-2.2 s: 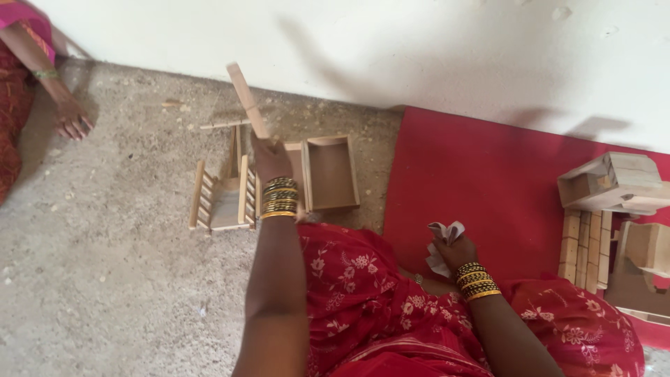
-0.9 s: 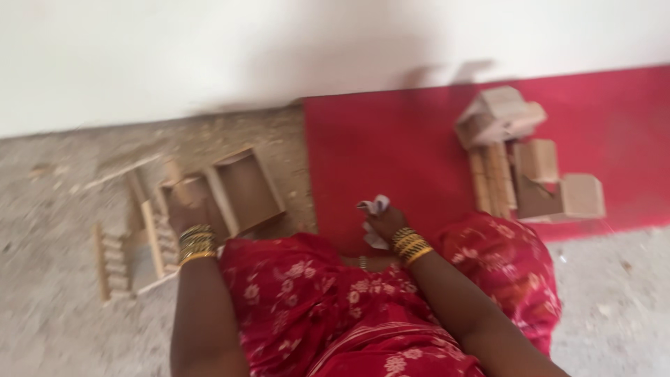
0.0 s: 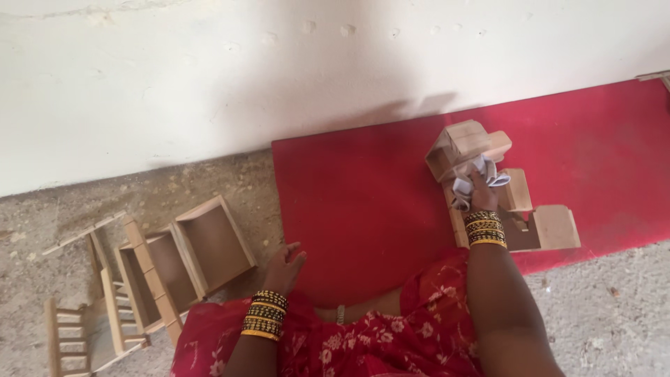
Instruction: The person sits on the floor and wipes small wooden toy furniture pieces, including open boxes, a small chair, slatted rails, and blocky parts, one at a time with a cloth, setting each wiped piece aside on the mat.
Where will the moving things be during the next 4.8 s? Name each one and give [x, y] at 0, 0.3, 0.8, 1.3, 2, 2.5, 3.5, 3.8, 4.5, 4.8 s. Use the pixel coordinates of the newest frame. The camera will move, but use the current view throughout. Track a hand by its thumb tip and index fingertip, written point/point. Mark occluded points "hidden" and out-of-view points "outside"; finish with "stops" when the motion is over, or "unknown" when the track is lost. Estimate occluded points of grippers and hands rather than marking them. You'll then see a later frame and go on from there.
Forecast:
grey-white wiping cloth: [476, 180] [480, 170] [472, 176] [367, 244] [302, 243] [315, 229] [343, 197] [347, 189] [360, 186] [378, 198]
blocky wooden toy body: [467, 150] [468, 151] [455, 160] [346, 221] [344, 220] [347, 218] [335, 229] [335, 229] [339, 223] [346, 220]
left hand: [304, 254]/[298, 245] [308, 255]/[300, 246] [315, 251]/[307, 243] [344, 267]/[305, 225] [333, 265]/[316, 241] [337, 265]/[317, 225] [345, 257]/[316, 219] [345, 258]/[317, 219] [348, 257]/[320, 218] [349, 251]/[322, 213]
right hand: [477, 161]/[472, 160] [483, 155]/[482, 149] [468, 160]/[460, 162] [358, 234]/[355, 232] [300, 250]/[298, 224] [317, 244]/[315, 225] [341, 203]/[345, 200] [346, 195]/[349, 183] [354, 192]/[355, 176] [377, 193]/[373, 190]

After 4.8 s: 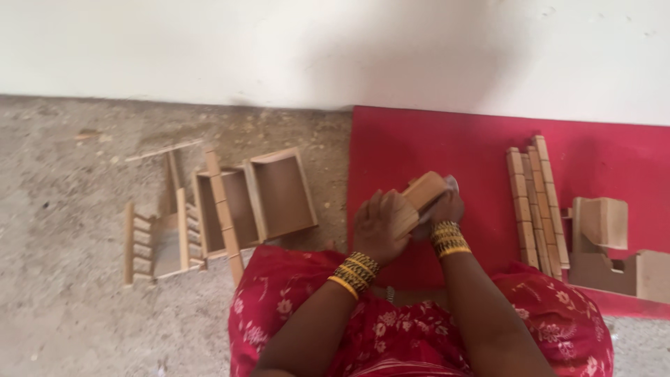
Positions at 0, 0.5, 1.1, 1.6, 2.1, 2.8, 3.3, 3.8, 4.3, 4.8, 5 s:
grey-white wiping cloth: [446, 191] [424, 226] [420, 226] [415, 227] [414, 227] [414, 225] [415, 225] [415, 226] [414, 226] [415, 223] [411, 229]
blocky wooden toy body: [412, 204] [403, 199] [360, 179] [363, 181] [326, 174] [79, 344] [171, 325] [179, 318] [176, 302] [170, 295] [169, 308]
left hand: [405, 236]/[391, 191] [406, 225]/[388, 185] [364, 197]/[330, 177] [368, 201]/[335, 180] [323, 191]/[285, 182] [69, 374]/outside [176, 347]/[133, 364] [190, 343]/[151, 358] [195, 324]/[156, 338] [181, 310]/[136, 322] [209, 269]/[190, 261]
right hand: [447, 186]/[441, 182] [419, 227]/[420, 221] [415, 229]/[417, 223] [398, 244]/[405, 220] [397, 249]/[404, 222] [400, 242]/[407, 219] [402, 242]/[408, 220] [402, 241]/[408, 221] [403, 242]/[408, 223] [403, 243]/[408, 222] [404, 253]/[405, 226]

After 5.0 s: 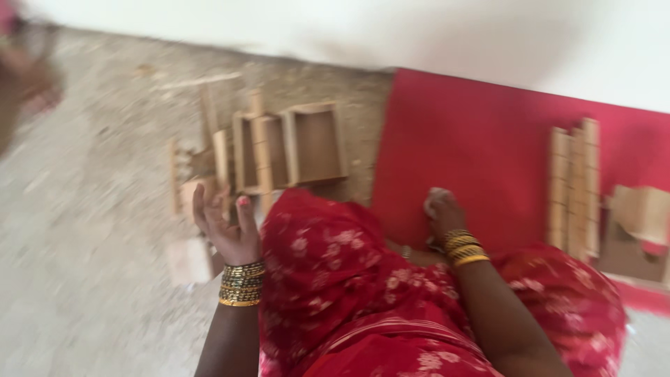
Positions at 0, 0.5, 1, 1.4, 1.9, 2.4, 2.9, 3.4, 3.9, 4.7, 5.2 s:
grey-white wiping cloth: [435, 201] [542, 227] outside outside outside [462, 183] [486, 189] [467, 220] [491, 211] [403, 202] [394, 202]
blocky wooden toy body: [639, 236] [639, 236] [639, 236] [642, 250] [622, 197] [426, 190] [429, 190] [429, 189] [426, 183] [399, 192] [400, 191]
left hand: [243, 198]/[227, 190] [388, 181]/[386, 175] [393, 186]/[386, 180] [399, 186]/[392, 179] [412, 185]/[404, 176] [416, 184]/[408, 177] [418, 184]/[406, 176] [413, 186]/[402, 173] [472, 222]/[454, 168] [408, 243]/[402, 200] [408, 237]/[394, 196]
right hand: [425, 224]/[429, 198] [553, 201]/[556, 190] outside [638, 261]/outside [624, 226]/outside [431, 206]/[466, 178] [474, 204]/[478, 185] [468, 232]/[459, 221] [510, 206]/[512, 197] [398, 212]/[394, 194] [401, 224]/[399, 197]

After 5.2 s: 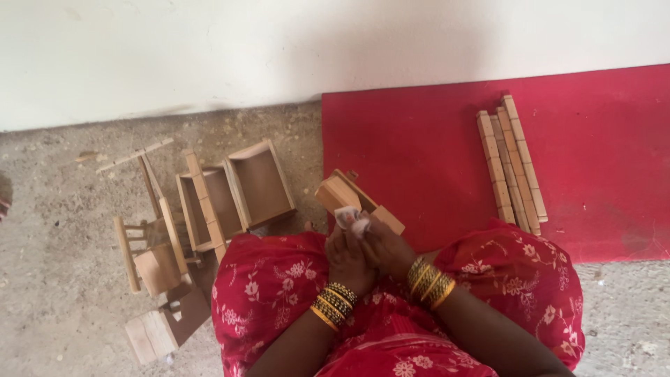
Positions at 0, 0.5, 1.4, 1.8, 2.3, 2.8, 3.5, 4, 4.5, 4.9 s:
grey-white wiping cloth: [351, 220] [406, 200] [451, 181] [377, 186] [358, 176] [363, 185] [406, 198] [453, 204] [445, 209] [445, 211]
blocky wooden toy body: [358, 206] [356, 211] [373, 225] [377, 221] [369, 211] [380, 221] [368, 215] [325, 204] [36, 320] outside
left hand: [376, 249]/[348, 214] [376, 241]/[350, 209] [372, 247]/[348, 211] [386, 268]/[400, 232] [402, 264]/[413, 222] [404, 263]/[418, 223] [397, 258]/[404, 220] [365, 226]/[349, 192] [189, 248]/[147, 223] [92, 339]/[76, 337]
right hand: [361, 239]/[356, 213] [410, 197]/[402, 200] [452, 180]/[452, 172] [388, 195]/[383, 187] [360, 174]/[362, 182] [364, 205]/[353, 193] [408, 198]/[398, 179] [465, 181]/[459, 184] [452, 186]/[450, 194] [451, 190]/[450, 194]

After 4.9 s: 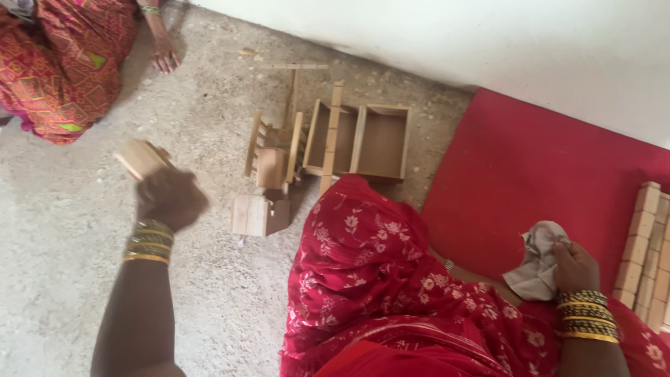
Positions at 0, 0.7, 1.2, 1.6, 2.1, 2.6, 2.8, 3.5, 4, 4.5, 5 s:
grey-white wiping cloth: [537, 262] [532, 265] [650, 278] [629, 279] [640, 254] [615, 266] [567, 225] [446, 180] [492, 219] [444, 210] [474, 226]
blocky wooden toy body: [159, 178] [225, 190] [239, 181] stops
notched wooden stick: [636, 247] [636, 247] [636, 247] [636, 247] [636, 247] [620, 251] [553, 210] [487, 201] [473, 200] [478, 210] [479, 208]
left hand: [198, 194]/[189, 186] [232, 224]/[236, 212] [252, 211]/[249, 164] [446, 206]/[451, 178] [438, 227]/[443, 200] [445, 226]/[450, 198] [462, 205]/[448, 170] [427, 150]/[446, 145] [422, 153]/[437, 151] [424, 163]/[437, 154] [448, 165]/[460, 152]
right hand: [558, 244]/[552, 248] [552, 246]/[549, 248] outside [602, 265]/[613, 272] [609, 255]/[638, 262] [580, 283]/[607, 264] [549, 236]/[562, 238] [433, 193]/[447, 180] [475, 223]/[485, 219] [448, 201]/[461, 192] [469, 223]/[481, 203]

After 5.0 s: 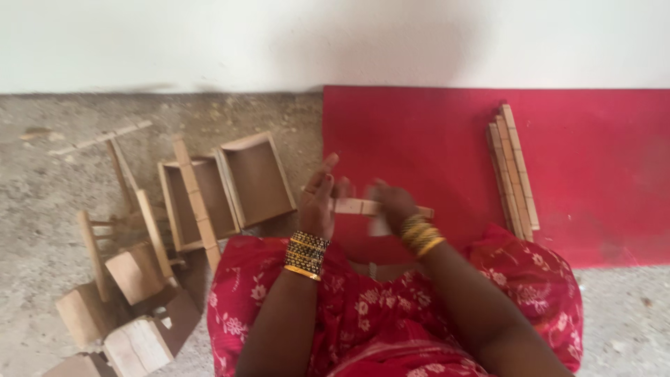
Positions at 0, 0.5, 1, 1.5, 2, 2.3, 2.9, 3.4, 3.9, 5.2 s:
grey-white wiping cloth: [378, 213] [386, 214] [359, 225] [393, 221] [361, 231] [393, 225] [372, 226] [340, 220] [308, 213] [483, 200]
notched wooden stick: [375, 208] [372, 210] [357, 213] [369, 218] [372, 226] [365, 213] [339, 174] [300, 176] [300, 172] [295, 173]
left hand: [330, 177]/[335, 158] [309, 184]/[313, 169] [340, 192]/[352, 180] [305, 179]/[310, 170] [334, 203]/[343, 189] [309, 186]/[333, 173] [342, 178]/[311, 178] [339, 175]/[309, 167] [347, 174]/[321, 162] [337, 191]/[321, 179]
right hand: [373, 212]/[374, 190] [380, 192]/[384, 183] [349, 222]/[348, 202] [393, 193]/[390, 203] [359, 220]/[359, 204] [398, 195]/[388, 217] [366, 217]/[374, 216] [312, 197]/[305, 199] [298, 217]/[297, 212] [468, 196]/[490, 189]

